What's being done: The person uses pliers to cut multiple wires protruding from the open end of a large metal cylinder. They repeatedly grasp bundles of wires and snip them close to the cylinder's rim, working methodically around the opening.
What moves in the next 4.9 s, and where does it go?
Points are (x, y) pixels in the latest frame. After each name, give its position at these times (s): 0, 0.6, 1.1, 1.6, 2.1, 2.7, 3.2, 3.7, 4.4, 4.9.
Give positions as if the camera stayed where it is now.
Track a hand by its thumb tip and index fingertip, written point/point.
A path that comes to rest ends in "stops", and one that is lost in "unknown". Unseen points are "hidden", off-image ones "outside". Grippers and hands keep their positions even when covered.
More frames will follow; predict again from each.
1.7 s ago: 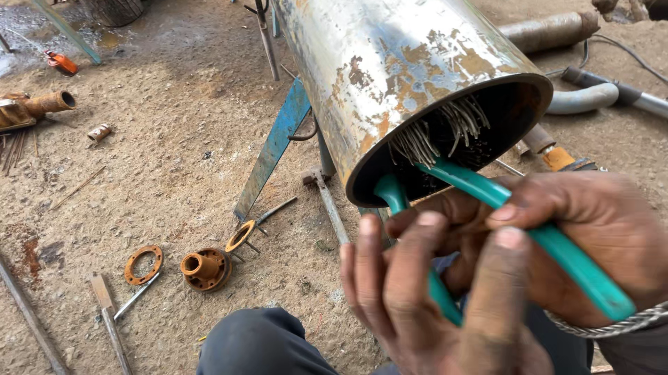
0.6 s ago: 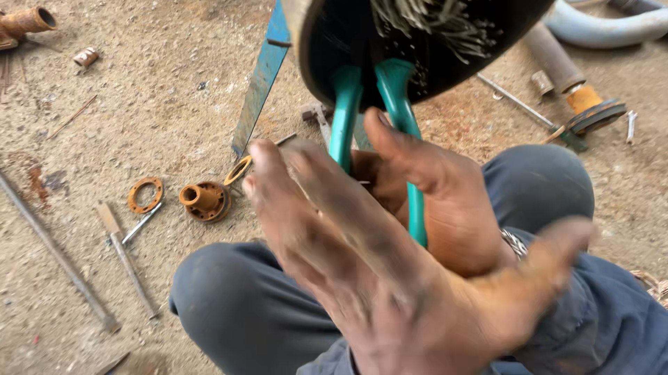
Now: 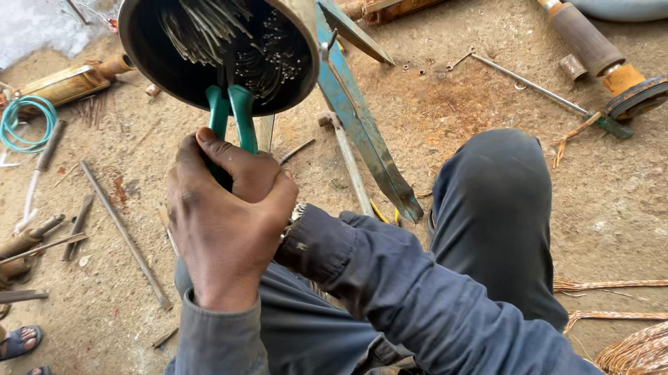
teal-handled cutting pliers: (231, 123) (232, 129) (201, 173) (190, 177) (205, 175) (219, 167) (223, 165) (227, 154) (224, 153) (238, 149)
left hand: (280, 168)/(205, 135) (174, 135)/(135, 97) (167, 86)/(198, 26) unknown
right hand: (226, 155)/(171, 149) (220, 150)/(201, 168) (190, 218)/(155, 170) (165, 235)/(147, 194) (189, 240)/(171, 182) (201, 229)/(186, 180) (205, 216)/(186, 172) (212, 198)/(181, 169) (208, 179)/(180, 171) (238, 159)/(214, 182)

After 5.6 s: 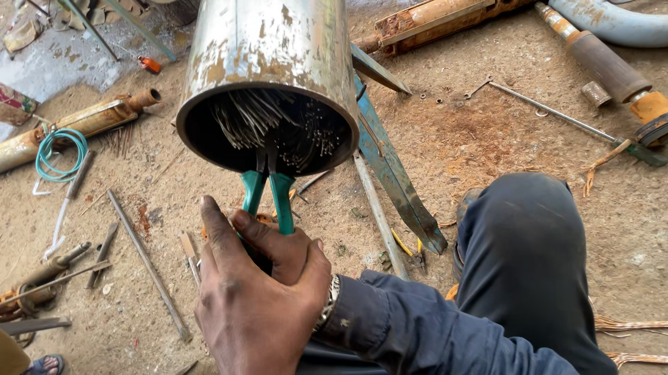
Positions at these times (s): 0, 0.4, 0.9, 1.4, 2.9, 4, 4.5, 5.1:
teal-handled cutting pliers: (267, 208) (255, 201) (261, 194) (268, 189) (356, 299) (358, 309) (366, 308) (402, 318)
left hand: (310, 252)/(192, 210) (292, 241)/(173, 203) (275, 228)/(179, 204) (306, 233)/(208, 206) (280, 161)/(275, 134) (291, 191)/(254, 131) (325, 196)/(278, 127) (357, 190)/(286, 125)
right hand: (261, 222)/(208, 241) (256, 208)/(219, 238) (262, 184)/(207, 215) (245, 213)/(223, 213) (347, 316)/(353, 336) (349, 325)/(356, 336) (356, 320)/(348, 323) (369, 329)/(369, 296)

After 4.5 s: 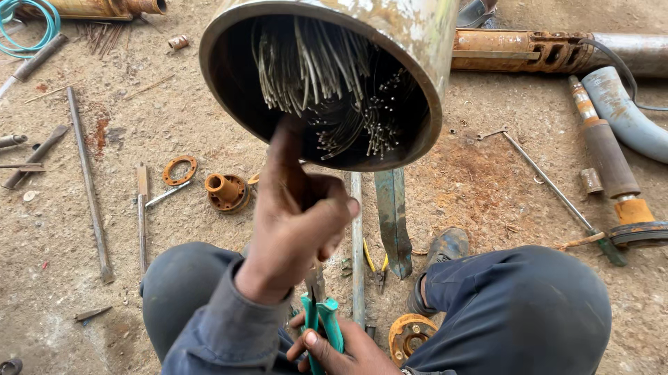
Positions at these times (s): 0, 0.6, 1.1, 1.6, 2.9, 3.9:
teal-handled cutting pliers: (322, 321) (354, 341) (344, 346) (345, 250) (335, 194) (295, 176)
left hand: (339, 201)/(312, 101) (374, 206)/(325, 103) (366, 234)/(359, 97) (209, 216)/(162, 160) (232, 216)/(184, 152) (328, 229)/(216, 164)
right hand: (309, 332)/(297, 329) (318, 344)/(326, 306) (340, 353)/(331, 308) (308, 348)/(314, 249) (337, 180)/(276, 212) (302, 203)/(230, 197)

